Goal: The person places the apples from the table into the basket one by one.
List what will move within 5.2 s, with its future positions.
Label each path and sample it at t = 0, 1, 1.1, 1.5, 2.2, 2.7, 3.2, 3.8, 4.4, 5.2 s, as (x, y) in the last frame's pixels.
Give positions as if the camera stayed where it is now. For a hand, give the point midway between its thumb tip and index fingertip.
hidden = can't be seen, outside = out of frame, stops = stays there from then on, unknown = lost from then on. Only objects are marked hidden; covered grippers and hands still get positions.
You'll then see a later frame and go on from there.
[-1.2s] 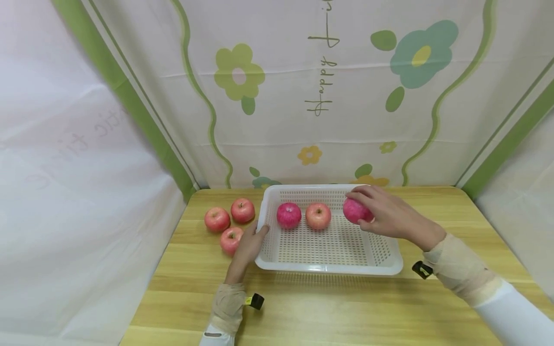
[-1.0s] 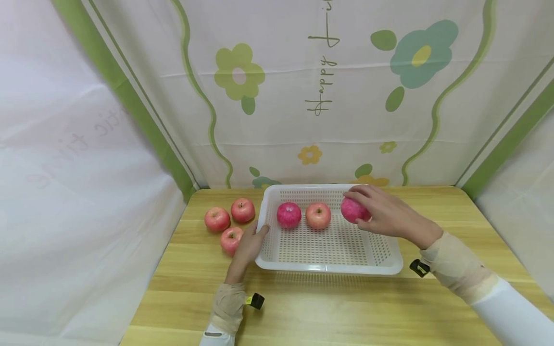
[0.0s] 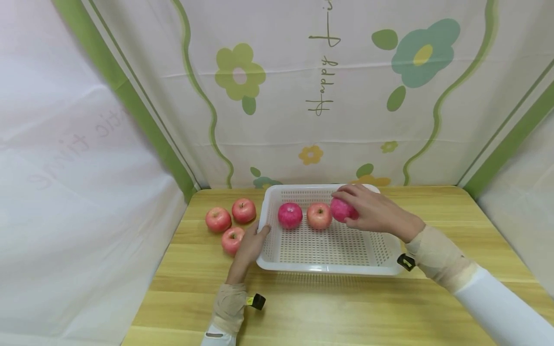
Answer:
dark pink round fruit: (344, 209) (331, 213) (330, 213) (323, 217) (314, 221) (304, 224) (296, 228) (290, 235) (287, 241) (287, 245)
right hand: (341, 209) (327, 217) (326, 217) (319, 222) (311, 226) (301, 229) (291, 234) (284, 241) (282, 246) (284, 249)

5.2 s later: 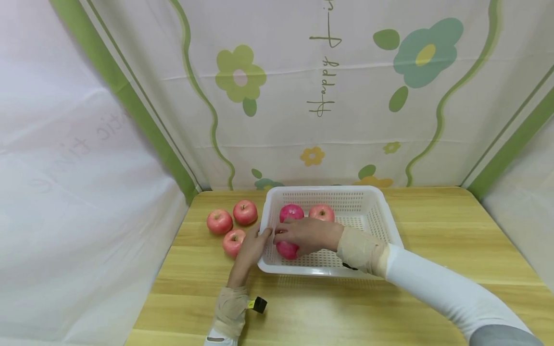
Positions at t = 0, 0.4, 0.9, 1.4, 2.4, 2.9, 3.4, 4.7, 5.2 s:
right hand: (285, 252) (287, 253) (287, 254) (285, 255) (296, 241) (315, 237) (338, 228) (379, 210) (385, 216)

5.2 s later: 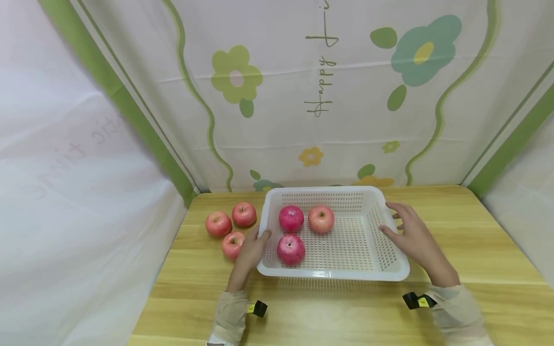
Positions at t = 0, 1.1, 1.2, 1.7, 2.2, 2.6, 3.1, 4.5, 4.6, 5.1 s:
left hand: (269, 229) (269, 229) (269, 229) (268, 230) (252, 226) (240, 230) (242, 239) stops

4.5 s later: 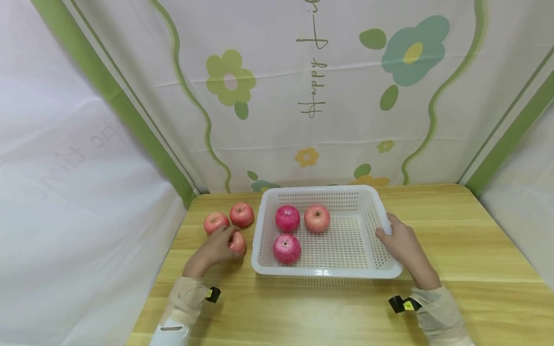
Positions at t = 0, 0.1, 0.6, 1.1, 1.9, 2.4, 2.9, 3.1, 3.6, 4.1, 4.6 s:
light red apple: (234, 245) (233, 245) (232, 241) (231, 237) (234, 229) (239, 224) (246, 221) (250, 220) (259, 219) (269, 219) (277, 221)
left hand: (239, 245) (239, 245) (237, 242) (235, 239) (239, 228) (244, 225) (252, 222) (255, 222) (264, 220) (274, 223) (285, 224)

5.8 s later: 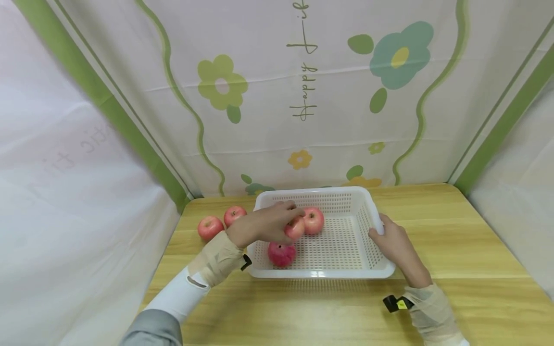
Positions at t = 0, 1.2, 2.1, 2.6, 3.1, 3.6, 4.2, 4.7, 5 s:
light red apple: (293, 227) (306, 233) (314, 242) (316, 246) (316, 248) stops
left hand: (300, 230) (312, 239) (320, 248) (320, 252) (320, 254) (320, 256) (321, 255) (321, 253) (318, 243)

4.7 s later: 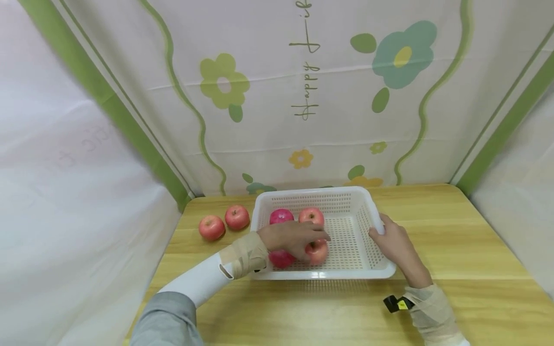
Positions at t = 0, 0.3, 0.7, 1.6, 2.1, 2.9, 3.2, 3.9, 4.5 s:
left hand: (322, 253) (319, 243) (309, 227) (269, 201) (252, 195) (243, 202) (242, 205) (241, 214) (242, 216)

